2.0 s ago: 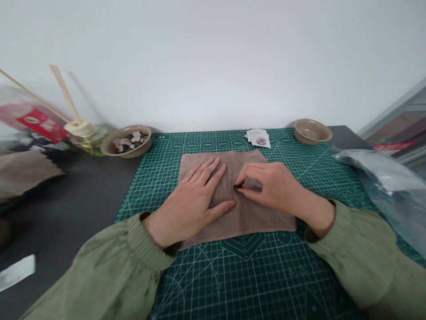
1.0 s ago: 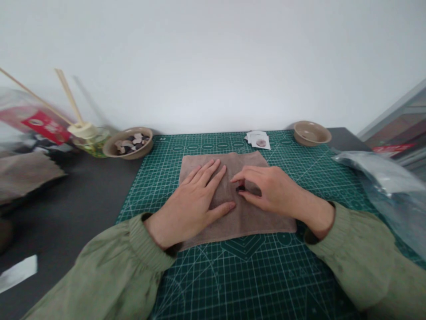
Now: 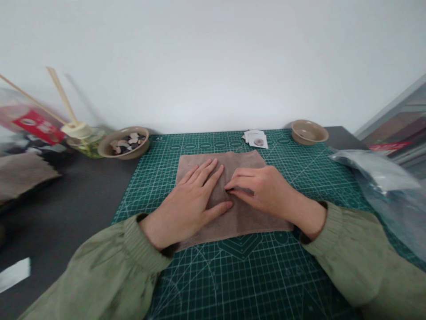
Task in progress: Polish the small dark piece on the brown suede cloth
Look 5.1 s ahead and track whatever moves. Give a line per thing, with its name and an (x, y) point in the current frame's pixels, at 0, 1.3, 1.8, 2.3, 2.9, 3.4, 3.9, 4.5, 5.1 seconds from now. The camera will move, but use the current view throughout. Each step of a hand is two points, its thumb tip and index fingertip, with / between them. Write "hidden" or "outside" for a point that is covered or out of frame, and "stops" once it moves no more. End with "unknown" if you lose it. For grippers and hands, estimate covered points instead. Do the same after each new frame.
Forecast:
small dark piece with a pale face: (229, 190) (237, 185) (238, 185) (238, 185) (241, 183) (239, 185) (235, 184) (238, 185) (238, 181)
right hand: (237, 191)/(231, 191) (238, 189)/(236, 181) (240, 188)/(238, 182) (239, 187)/(239, 183) (237, 188)/(238, 183) (237, 187)/(238, 183) (237, 186)/(237, 182) (238, 188)/(239, 182) (241, 185)/(237, 176)

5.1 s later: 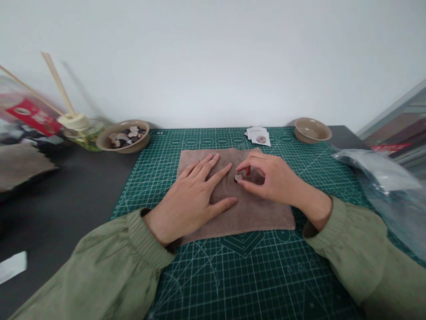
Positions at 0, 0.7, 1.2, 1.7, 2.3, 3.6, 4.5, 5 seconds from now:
right hand: (241, 181)/(237, 173) (238, 179)/(239, 175) (237, 183)/(237, 178) (239, 180)/(240, 174) (238, 181)/(239, 176) (238, 186)/(237, 181) (239, 184)/(233, 181) (241, 184)/(232, 183)

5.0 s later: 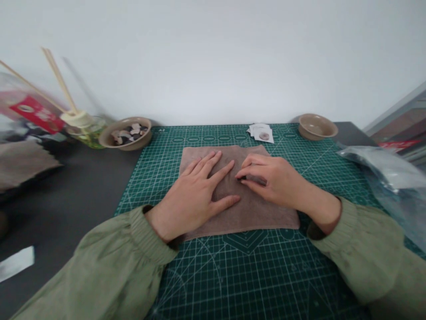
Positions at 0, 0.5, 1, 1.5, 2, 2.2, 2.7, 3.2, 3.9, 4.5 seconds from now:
left hand: (239, 199)/(236, 163) (238, 198)/(236, 162) (238, 198)/(236, 163) (237, 198)/(235, 163) (238, 187)/(243, 177) (237, 187)/(243, 181) (231, 183)/(236, 176) (232, 184)/(237, 180) (237, 184)/(237, 179) (236, 183)/(239, 177)
right hand: (244, 181)/(235, 180) (243, 180)/(234, 180) (244, 181)/(241, 178) (244, 183)/(234, 182) (251, 167)/(243, 164) (255, 171)/(250, 164) (254, 173)/(251, 170) (260, 163)/(250, 158) (248, 178)/(244, 178) (244, 180)/(245, 178)

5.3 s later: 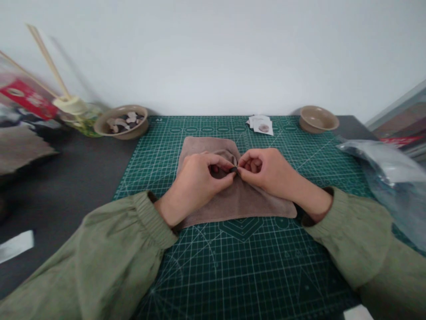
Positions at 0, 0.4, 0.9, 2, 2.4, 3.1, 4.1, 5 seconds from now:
small dark piece with a pale face: (234, 170) (232, 171) (233, 171) (233, 180) (232, 178) (233, 179) (232, 179) (230, 172)
left hand: (232, 174)/(232, 170) (231, 175)/(232, 171) (231, 175)/(232, 170) (232, 183)/(232, 179) (234, 181)/(232, 179) (234, 183)/(233, 179) (233, 185)/(234, 180) (228, 181)/(235, 159)
right hand: (238, 172)/(238, 171) (237, 172)/(238, 172) (237, 172)/(238, 172) (244, 173)/(242, 172) (240, 177)/(240, 177) (241, 181)/(240, 180) (261, 142)/(262, 143) (255, 159)/(248, 155)

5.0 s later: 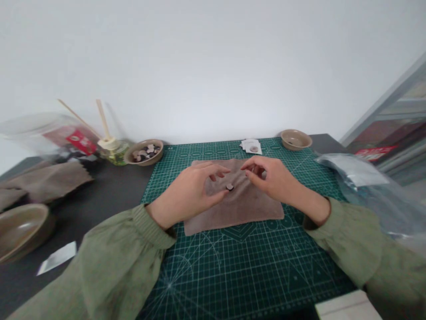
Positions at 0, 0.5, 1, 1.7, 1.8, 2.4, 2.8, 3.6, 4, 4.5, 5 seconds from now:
small dark piece with a pale face: (230, 188) (230, 188) (230, 188) (237, 183) stops
left hand: (227, 193)/(232, 176) (228, 198)/(233, 180) (229, 198)/(227, 171) (236, 196)/(238, 168) (236, 193)/(239, 169) (232, 185)/(234, 176) stops
right hand: (247, 175)/(242, 172) (230, 193)/(232, 185) (248, 183)/(241, 176) (241, 186)/(239, 181) (242, 187)/(236, 181) (236, 187)/(236, 177) (237, 188)/(234, 174) (238, 189)/(236, 175) (239, 187)/(236, 177) (239, 188)/(237, 175) (239, 189)/(240, 179)

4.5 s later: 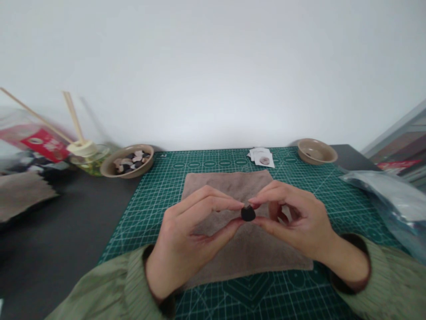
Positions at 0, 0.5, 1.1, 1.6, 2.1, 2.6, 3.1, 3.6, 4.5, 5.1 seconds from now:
small dark piece with a pale face: (248, 213) (248, 214) (248, 213) (248, 212) (243, 210) (243, 214) (247, 210) (247, 210) (248, 205) (247, 201)
left hand: (243, 220)/(249, 213) (242, 221)/(248, 212) (241, 222)/(247, 213) (242, 221)/(245, 212) (233, 214)/(242, 198) unknown
right hand: (253, 223)/(251, 205) (253, 224)/(254, 210) (252, 224)/(255, 210) (253, 224)/(252, 208) (252, 212)/(243, 210) (247, 218)/(239, 213) (252, 215)/(240, 205) (248, 213)/(243, 208) (251, 209)/(248, 203) (249, 205)/(248, 200)

